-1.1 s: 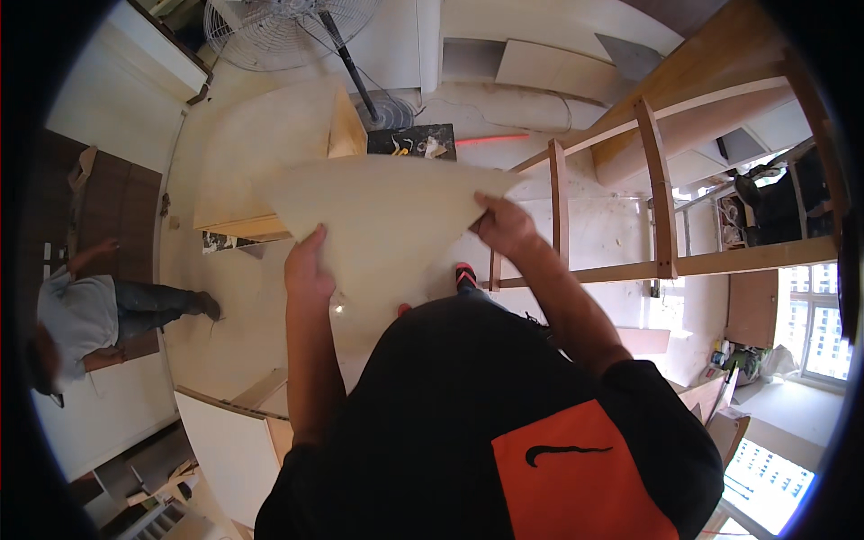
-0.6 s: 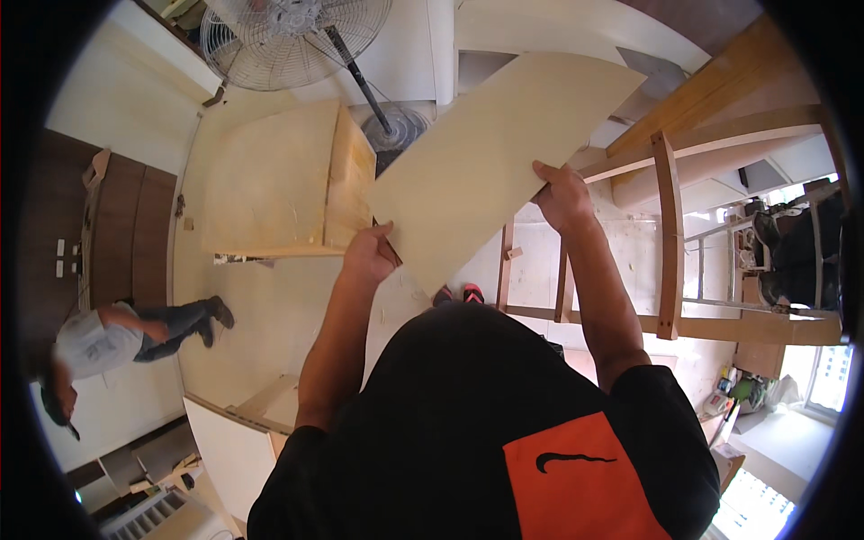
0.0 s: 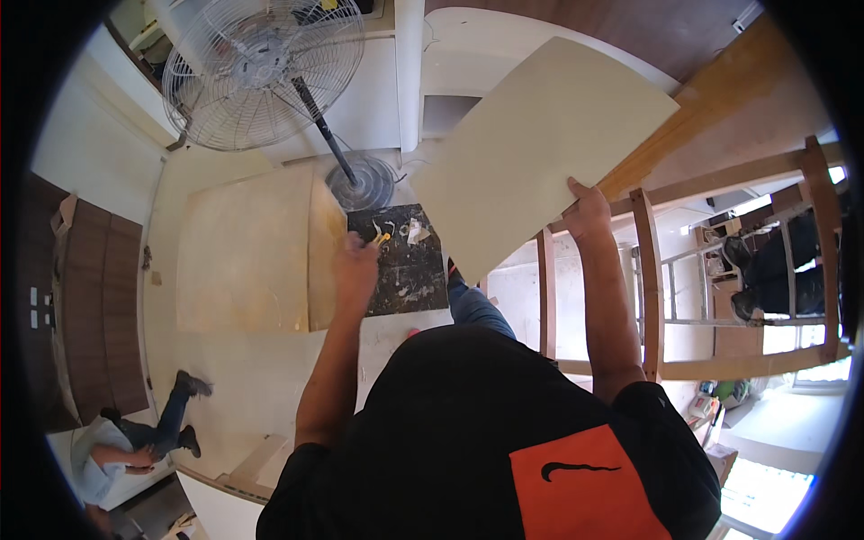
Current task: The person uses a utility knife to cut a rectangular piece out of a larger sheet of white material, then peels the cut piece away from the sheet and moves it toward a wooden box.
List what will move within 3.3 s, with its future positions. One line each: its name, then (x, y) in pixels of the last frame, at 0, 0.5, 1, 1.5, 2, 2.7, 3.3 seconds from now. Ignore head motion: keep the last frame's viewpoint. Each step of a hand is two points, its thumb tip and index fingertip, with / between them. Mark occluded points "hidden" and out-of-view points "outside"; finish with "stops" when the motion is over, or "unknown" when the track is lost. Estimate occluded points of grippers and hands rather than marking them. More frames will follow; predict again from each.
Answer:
white rectangular laminate sheet: (537, 151) (518, 98) (512, 67) (486, 93) (505, 71) stops
left hand: (375, 246)/(362, 238) (282, 226)/(260, 238) (277, 239)/(254, 249) (274, 246)/(250, 253) (279, 237)/(255, 244) (306, 201)/(277, 199) (430, 364)/(433, 342)
right hand: (568, 181)/(563, 171) (556, 114)/(558, 113) (531, 84)/(531, 84) (503, 114)/(500, 123) (489, 158)/(485, 163) (466, 215)/(431, 237) outside

